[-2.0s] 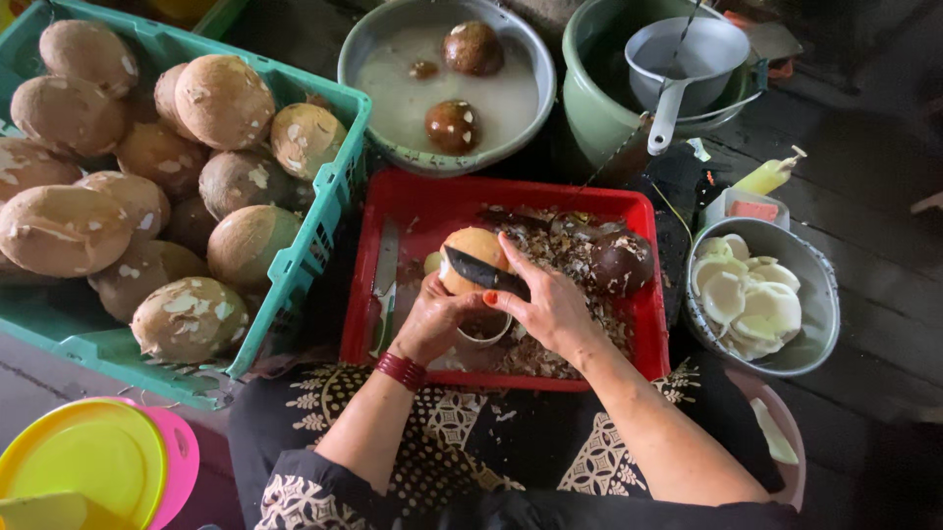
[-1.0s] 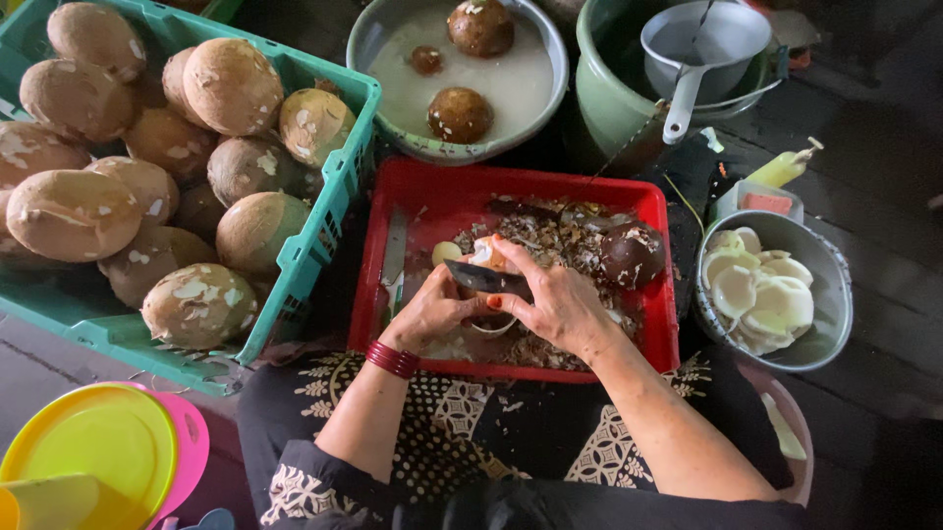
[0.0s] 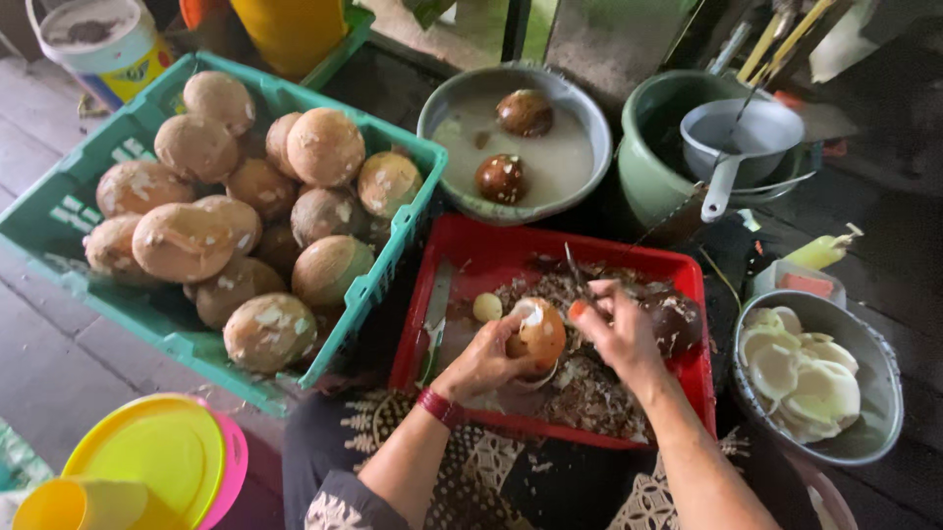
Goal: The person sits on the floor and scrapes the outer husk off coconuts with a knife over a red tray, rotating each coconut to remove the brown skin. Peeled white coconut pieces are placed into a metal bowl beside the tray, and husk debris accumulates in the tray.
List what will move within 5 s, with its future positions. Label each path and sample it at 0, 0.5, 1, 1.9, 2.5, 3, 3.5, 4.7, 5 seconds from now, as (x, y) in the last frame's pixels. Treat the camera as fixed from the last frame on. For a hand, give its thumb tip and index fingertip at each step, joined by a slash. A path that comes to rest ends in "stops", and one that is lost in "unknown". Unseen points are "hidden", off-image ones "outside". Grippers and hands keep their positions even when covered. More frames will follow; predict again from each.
tan shelled coconut: (535, 334) (532, 314) (513, 292) (525, 323) (517, 312) (514, 305) (521, 317) (524, 320) (528, 334)
dark-bladed knife: (588, 294) (574, 294) (581, 310) (552, 304) (551, 312) (548, 335) (543, 345) (544, 340) (544, 310)
left hand: (542, 366)/(547, 325) (531, 328)/(504, 276) (536, 331)/(497, 263) (531, 360)/(522, 289) (534, 356)/(512, 276) (532, 347)/(505, 272) (529, 365)/(522, 279) (534, 363)/(524, 285) (537, 376)/(529, 294)
right hand: (573, 306)/(578, 290) (559, 310)/(556, 287) (576, 297)/(562, 283) (542, 306)/(550, 302) (546, 321)/(548, 314) (524, 344)/(547, 267) (521, 360)/(543, 277) (524, 352)/(547, 291) (525, 324)/(545, 307)

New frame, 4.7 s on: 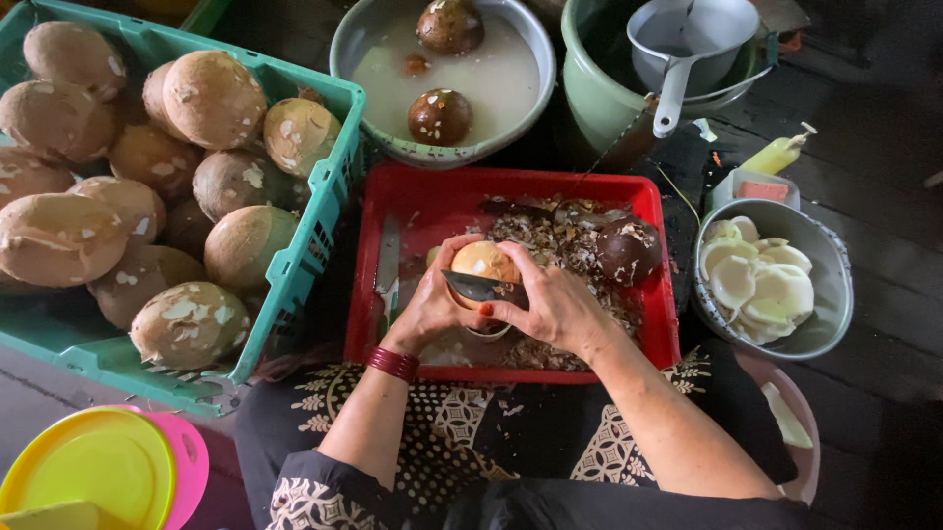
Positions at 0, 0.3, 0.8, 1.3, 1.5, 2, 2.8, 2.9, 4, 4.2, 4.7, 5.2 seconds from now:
dark-bladed knife: (504, 293) (502, 261) (505, 267) (508, 287) (504, 261) (502, 273) (522, 275) (515, 281) (512, 277) (510, 262) (510, 281) (517, 285)
right hand: (484, 309)/(501, 241) (483, 279)/(503, 257) (484, 282)/(501, 251) (486, 299)/(503, 240) (483, 276)/(496, 247) (478, 283)/(501, 246) (512, 282)/(511, 234) (495, 298)/(508, 238) (485, 291)/(505, 249) (491, 279)/(508, 256) (492, 285)/(507, 259) (493, 295)/(510, 256)

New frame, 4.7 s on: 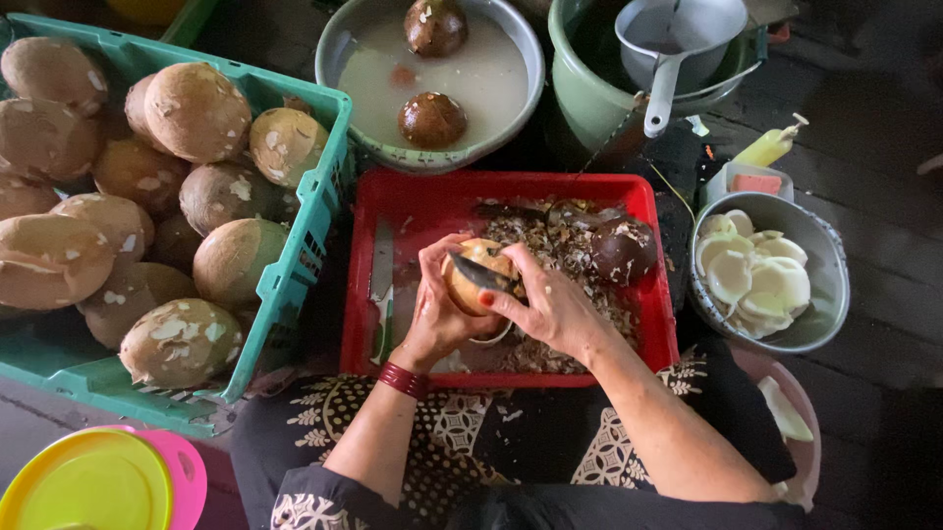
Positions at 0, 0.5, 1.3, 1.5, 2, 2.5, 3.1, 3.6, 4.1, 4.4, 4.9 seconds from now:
tan shelled coconut: (479, 277) (483, 276) (483, 279) (480, 281) (481, 277) (480, 270) (485, 270) (479, 264) (478, 271) (463, 261) (473, 266)
dark-bladed knife: (505, 286) (512, 289) (522, 275) (505, 280) (506, 260) (504, 285) (500, 264) (533, 277) (503, 276) (505, 274) (508, 290)
left hand: (506, 312)/(458, 240) (507, 319)/(457, 244) (505, 317)/(458, 244) (502, 317)/(460, 245) (508, 313)/(458, 234) (502, 304)/(456, 231) (504, 298)/(454, 239) (510, 308)/(452, 224) (510, 303)/(464, 231) (501, 297)/(426, 216) (510, 300)/(449, 221)
right hand: (487, 290)/(502, 262) (488, 301)/(504, 260) (510, 277)/(506, 266) (492, 284)/(496, 263) (492, 273)/(496, 271) (481, 298)/(503, 258) (478, 278)/(488, 254) (535, 246)/(492, 251) (481, 291)/(506, 258) (501, 285)/(485, 251) (489, 300)/(510, 217)

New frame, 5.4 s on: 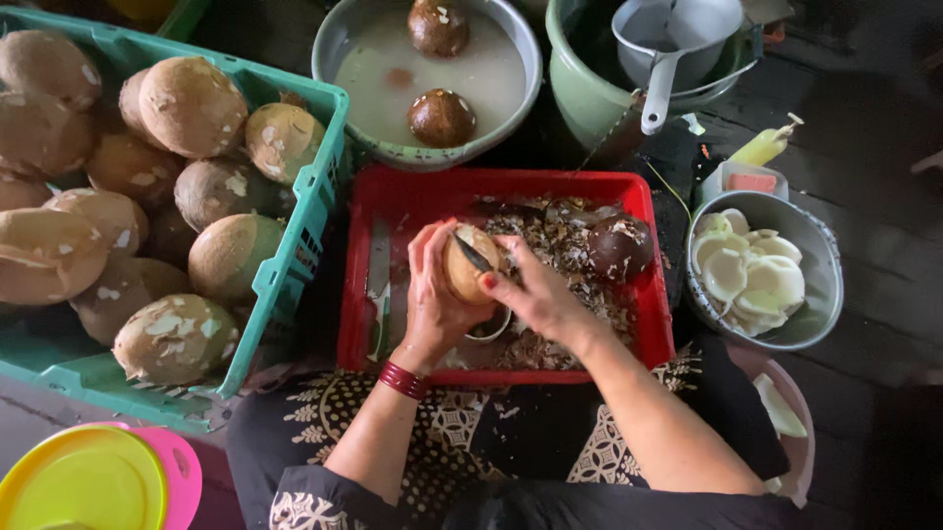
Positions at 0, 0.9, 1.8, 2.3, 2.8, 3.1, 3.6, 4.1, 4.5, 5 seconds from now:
tan shelled coconut: (473, 265) (471, 264) (477, 268) (482, 277) (491, 252) (475, 257) (467, 260) (465, 259) (464, 262) (473, 274)
dark-bladed knife: (494, 274) (501, 289) (492, 286) (498, 266) (543, 240) (530, 238) (502, 284) (500, 283) (502, 276) (493, 291)
left hand: (495, 300)/(448, 222) (497, 300)/(450, 220) (497, 305)/(465, 235) (497, 298)/(467, 234) (479, 292)/(422, 213) (485, 304)/(461, 248) (472, 290)/(462, 243) (475, 295)/(460, 239) (484, 299)/(467, 245) (490, 301)/(468, 262)
right hand: (487, 277)/(489, 234) (481, 304)/(495, 223) (475, 294)/(497, 248) (482, 282)/(505, 261) (535, 244)/(516, 248) (526, 249)/(507, 237) (484, 301)/(502, 222) (482, 300)/(491, 222) (490, 279)/(492, 243) (475, 306)/(489, 232)

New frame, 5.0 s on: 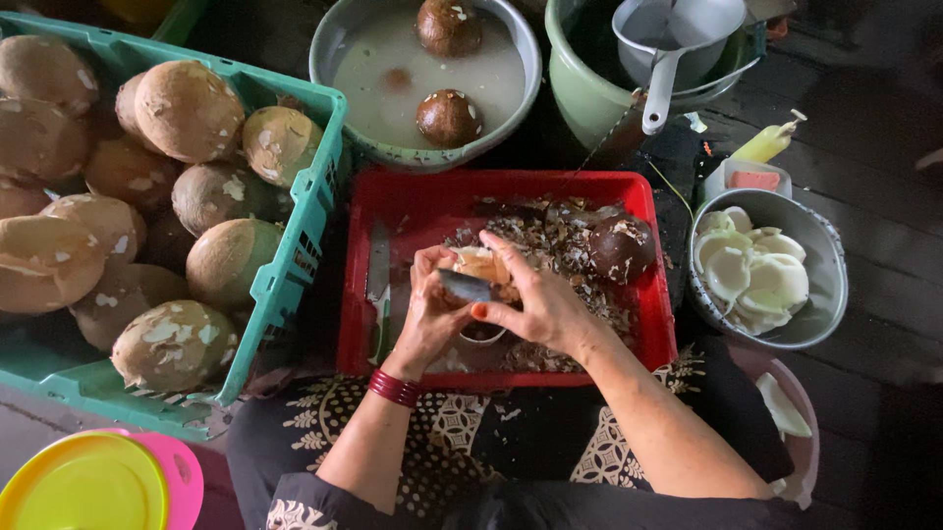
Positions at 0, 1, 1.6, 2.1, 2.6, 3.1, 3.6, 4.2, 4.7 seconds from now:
dark-bladed knife: (494, 293) (512, 289) (493, 303) (493, 291) (497, 303) (491, 291) (489, 287) (495, 296) (496, 287)
left hand: (490, 303)/(468, 263) (500, 311)/(448, 240) (490, 322)/(465, 245) (495, 325)/(471, 246) (491, 323)/(469, 245) (497, 335)/(474, 250) (494, 334)/(474, 251) (485, 320)/(473, 247) (497, 322)/(471, 246)
right hand: (475, 308)/(489, 233) (499, 264)/(490, 264) (478, 320)/(488, 236) (474, 311)/(489, 253) (477, 321)/(490, 250) (470, 306)/(489, 260) (466, 304)/(487, 256) (471, 310)/(494, 262) (476, 298)/(497, 265)

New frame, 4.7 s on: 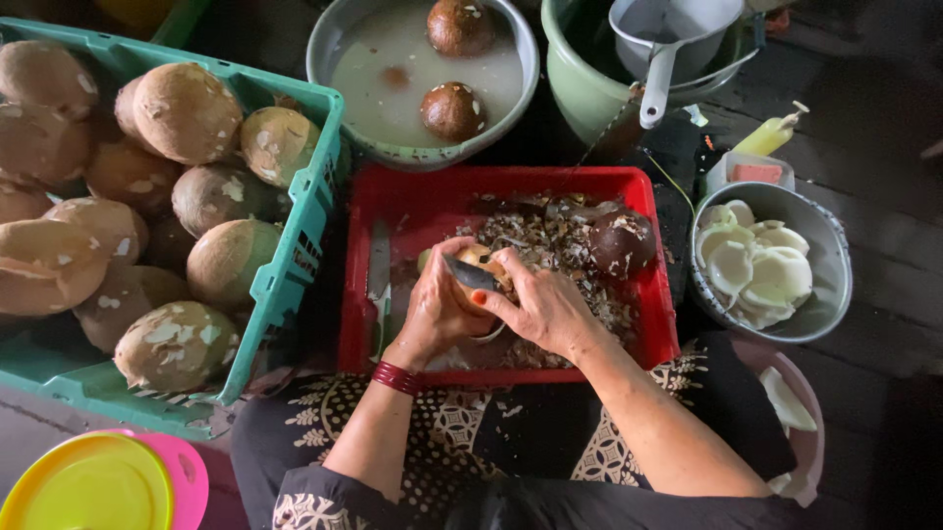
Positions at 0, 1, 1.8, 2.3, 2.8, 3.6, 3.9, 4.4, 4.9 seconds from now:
dark-bladed knife: (497, 284) (514, 277) (489, 299) (491, 299) (491, 295) (491, 290) (490, 280) (495, 295) (491, 295)
right hand: (477, 295)/(497, 263) (505, 286)/(500, 252) (470, 311)/(491, 255) (474, 313)/(498, 263) (473, 304)/(493, 258) (471, 302)/(497, 260) (474, 293)/(493, 270) (476, 308)/(490, 245) (470, 308)/(490, 264)

